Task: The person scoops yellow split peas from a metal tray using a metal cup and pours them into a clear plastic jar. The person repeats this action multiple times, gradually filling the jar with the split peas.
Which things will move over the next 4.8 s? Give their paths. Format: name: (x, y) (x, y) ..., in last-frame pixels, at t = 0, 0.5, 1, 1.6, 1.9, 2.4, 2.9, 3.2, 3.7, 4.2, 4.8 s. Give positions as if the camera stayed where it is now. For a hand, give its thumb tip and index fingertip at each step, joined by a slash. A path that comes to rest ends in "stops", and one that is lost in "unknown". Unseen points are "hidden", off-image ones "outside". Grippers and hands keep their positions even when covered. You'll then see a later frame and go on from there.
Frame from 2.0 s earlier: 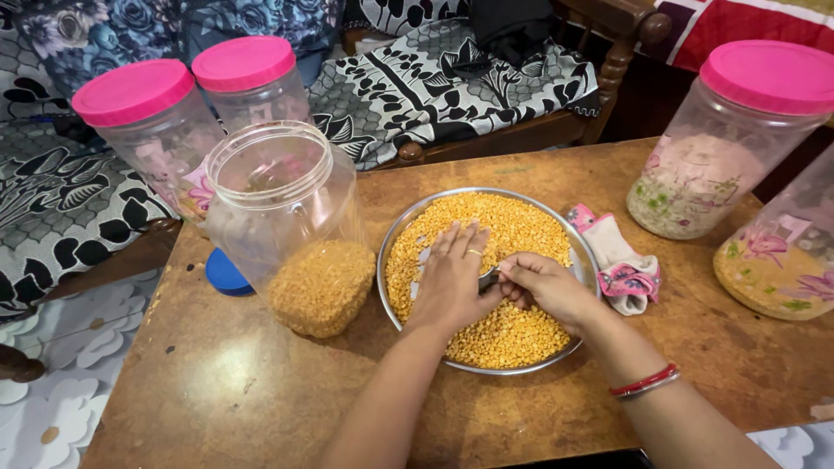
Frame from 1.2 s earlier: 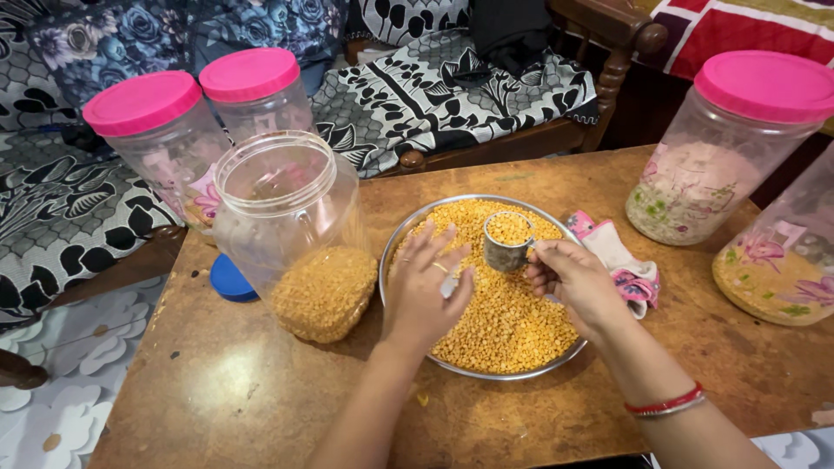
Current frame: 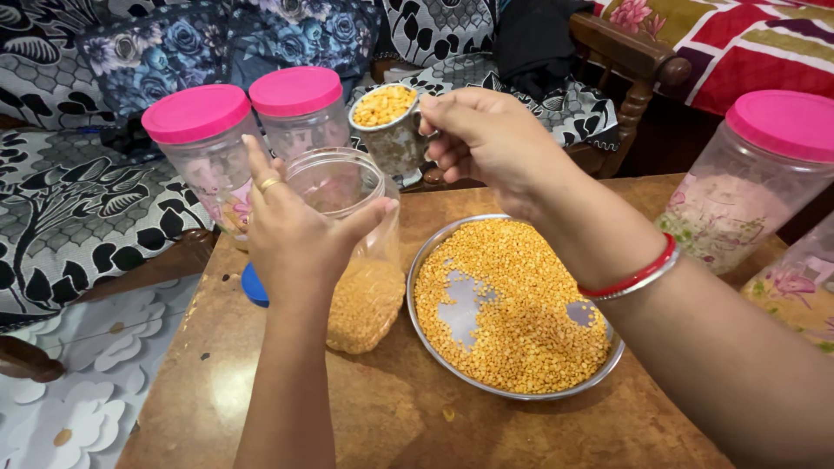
small metal cup: (390, 129) (352, 120) (351, 125) (374, 114) (470, 197) (576, 240) (614, 257) (624, 249) (605, 249) (510, 286) (512, 279)
yellow split peas: (513, 307) (513, 307) (513, 307) (513, 307) (513, 307) (533, 299) (529, 286) (540, 296) (528, 288) (529, 315) (599, 307)
left hand: (388, 210)/(240, 139) (391, 210)/(236, 141) (390, 208)/(241, 143) (391, 208)/(243, 141) (387, 201)/(244, 136) (534, 292)/(488, 274) (589, 283)/(547, 280) (564, 268)/(523, 267) (580, 286)/(563, 292) (471, 259)/(487, 262) (591, 285)/(586, 271)
right hand: (428, 100)/(432, 132) (383, 115)/(394, 127) (373, 171)/(381, 158) (403, 172)/(412, 160) (498, 209)/(498, 224) (604, 263)/(593, 272) (641, 282)/(626, 289) (655, 280)/(639, 285) (638, 277)/(621, 283) (526, 296)/(517, 308) (637, 274)/(616, 263)

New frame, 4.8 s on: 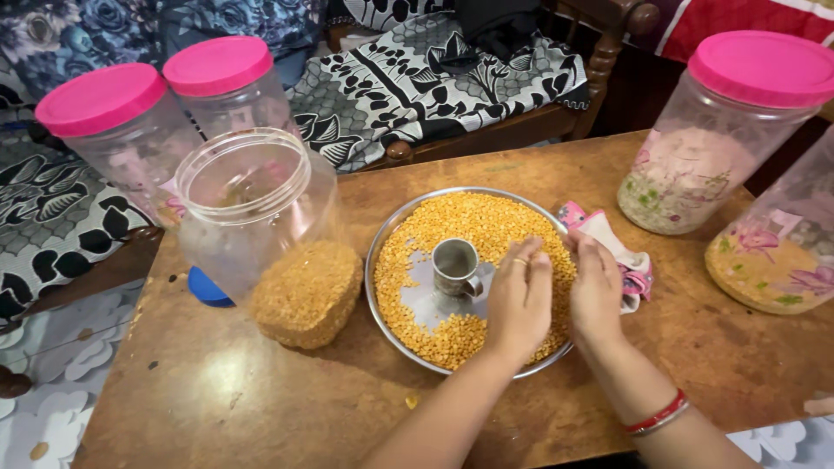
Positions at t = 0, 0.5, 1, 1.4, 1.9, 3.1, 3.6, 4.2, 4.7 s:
yellow split peas: (554, 280) (538, 262) (529, 264) (537, 247) (465, 237) (474, 319) (527, 242) (522, 235) (518, 229)
left hand: (540, 260)/(538, 244) (513, 238)/(513, 235) (495, 240)/(518, 228) (498, 218)/(528, 214) (415, 215)/(449, 209) (388, 203)/(424, 184) (499, 208)/(484, 201) (493, 201)/(502, 198) (491, 201)/(510, 195)
right hand: (590, 242)/(571, 232) (554, 239)/(548, 234) (551, 240)/(536, 234) (559, 222)/(545, 218) (485, 207)/(477, 208) (520, 189)/(470, 184) (564, 211)/(546, 206) (539, 210)/(518, 208) (532, 204)/(517, 200)

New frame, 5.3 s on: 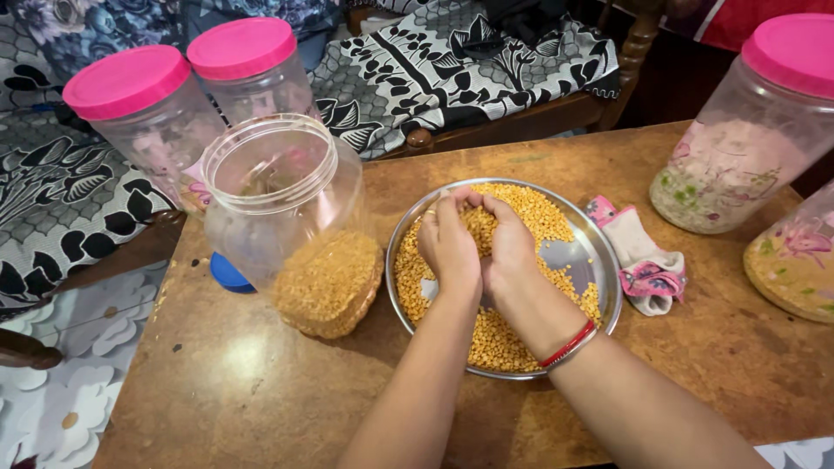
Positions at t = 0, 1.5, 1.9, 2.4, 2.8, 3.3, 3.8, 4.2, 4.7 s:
small metal cup: (471, 251) (471, 251) (501, 256) (487, 255) (498, 240) (499, 200) (319, 92) (268, 87) (254, 97)
yellow split peas: (480, 228) (500, 300) stops
left hand: (446, 196)/(471, 193) (499, 191)/(505, 192) (519, 255)/(498, 232) (466, 222)/(470, 223) (470, 217)/(475, 213) (365, 172)/(339, 134) (179, 121)/(194, 108) (179, 126)/(183, 102) (169, 128)/(185, 105)
right hand: (488, 196)/(475, 196) (540, 242)/(537, 238) (517, 280)/(524, 266) (503, 269)/(501, 281) (520, 252)/(513, 262) (528, 203)/(519, 222) (387, 72)/(393, 108) (319, 86)/(329, 113) (300, 150)/(316, 138)

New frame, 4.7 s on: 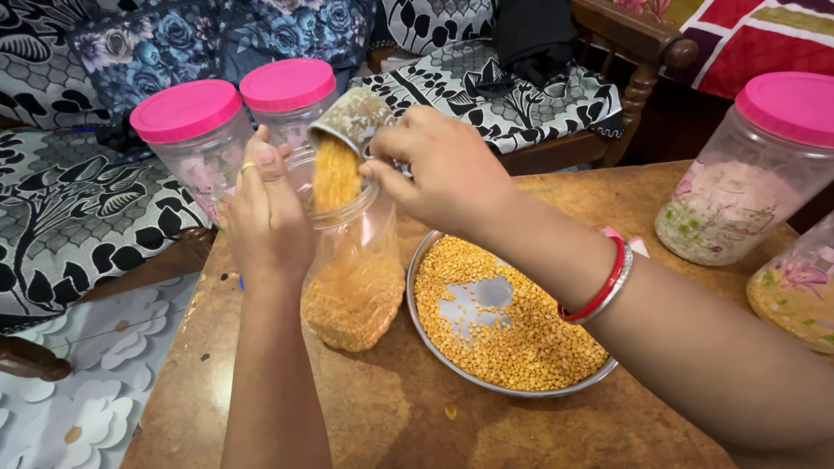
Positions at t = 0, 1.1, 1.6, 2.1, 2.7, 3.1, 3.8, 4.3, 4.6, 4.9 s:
small metal cup: (352, 125) (519, 232) (518, 279) (529, 269) (564, 249) (564, 251) (537, 274) (554, 266) (553, 269) (547, 275)
yellow split peas: (516, 315) (516, 315) (516, 315) (516, 315) (516, 315) (554, 296) (555, 324) (543, 321) stops
left hand: (259, 148)/(262, 128) (351, 230)/(305, 175) (507, 328)/(495, 315) (509, 322)/(492, 295) (511, 324)/(494, 296) (555, 336)/(534, 294) (564, 358)/(525, 308) (530, 334)/(495, 295) (542, 339)/(516, 305) (526, 322)/(505, 327)
right hand: (367, 171)/(380, 161) (551, 239)/(546, 260) (537, 291)/(535, 307) (545, 287)/(539, 301) (578, 270)/(570, 286) (580, 271)/(570, 285) (550, 288)/(546, 307) (561, 280)/(552, 293) (558, 286)/(551, 302) (550, 293)/(546, 302)

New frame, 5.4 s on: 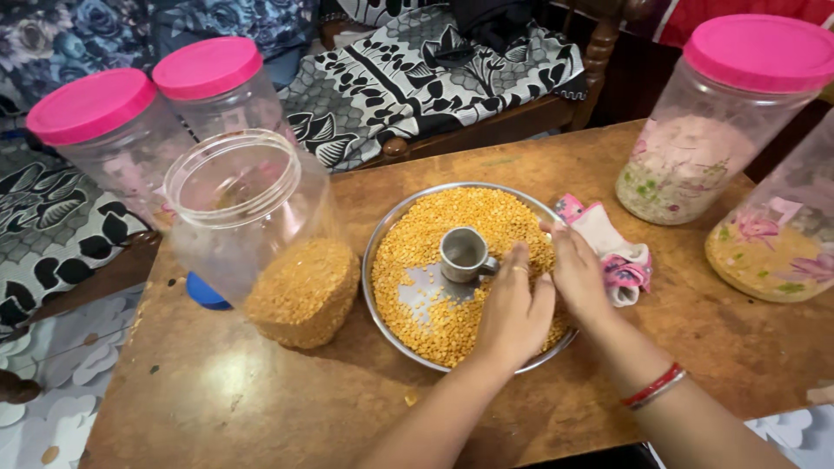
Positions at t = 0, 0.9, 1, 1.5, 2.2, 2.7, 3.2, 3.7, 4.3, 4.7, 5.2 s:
yellow split peas: (537, 261) (533, 243) (531, 247) (510, 243) (451, 220) (469, 310) (528, 227) (528, 219) (515, 244) (462, 215) (458, 227)
left hand: (545, 276)/(518, 246) (509, 224)/(519, 218) (504, 225)/(519, 216) (464, 216)/(495, 215) (392, 189)/(430, 189) (395, 178)/(427, 165) (513, 198)/(513, 192) (510, 192)/(510, 190) (482, 213)/(509, 211) (423, 182)/(457, 182) (397, 190)/(423, 180)
right hand: (562, 229)/(544, 224) (551, 227)/(539, 217) (552, 228)/(537, 218) (536, 217)/(525, 214) (468, 188)/(462, 191) (482, 179)/(453, 173) (558, 214)/(542, 211) (545, 207)/(530, 203) (538, 225)/(524, 220) (481, 189)/(473, 194) (489, 194)/(471, 190)

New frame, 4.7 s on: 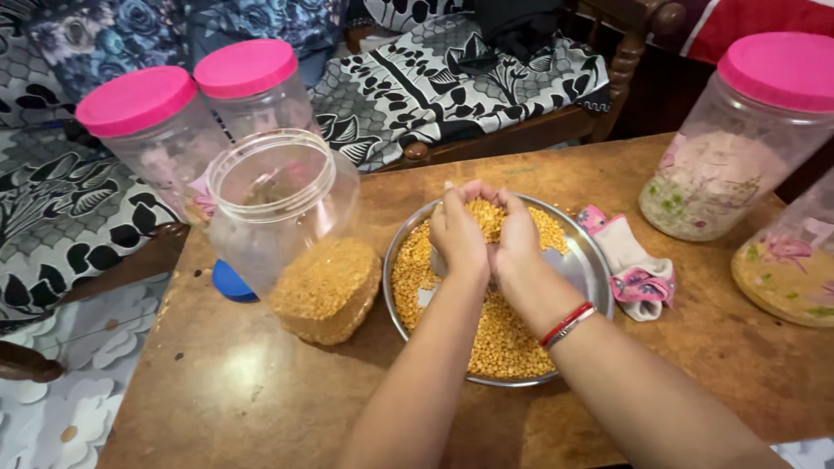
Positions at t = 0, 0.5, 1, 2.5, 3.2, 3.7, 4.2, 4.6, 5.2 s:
small metal cup: (439, 263) (451, 255) (464, 246) (506, 262) (479, 216) (319, 102) (280, 110) (268, 114) (318, 101)
yellow split peas: (486, 219) (482, 231) (483, 300) stops
left hand: (448, 186)/(482, 187) (423, 192)/(447, 184) (486, 254)/(438, 209) (504, 262)/(492, 229) (328, 180)/(290, 134) (319, 197)/(108, 115) (321, 199)/(107, 119) stops
right hand: (504, 195)/(495, 199) (511, 201)/(493, 195) (527, 218)/(513, 216) (533, 255)/(541, 283) (519, 203)/(523, 234) (360, 69)/(385, 111) (305, 117)/(337, 131) (295, 164)/(315, 149) (355, 161)/(377, 152)

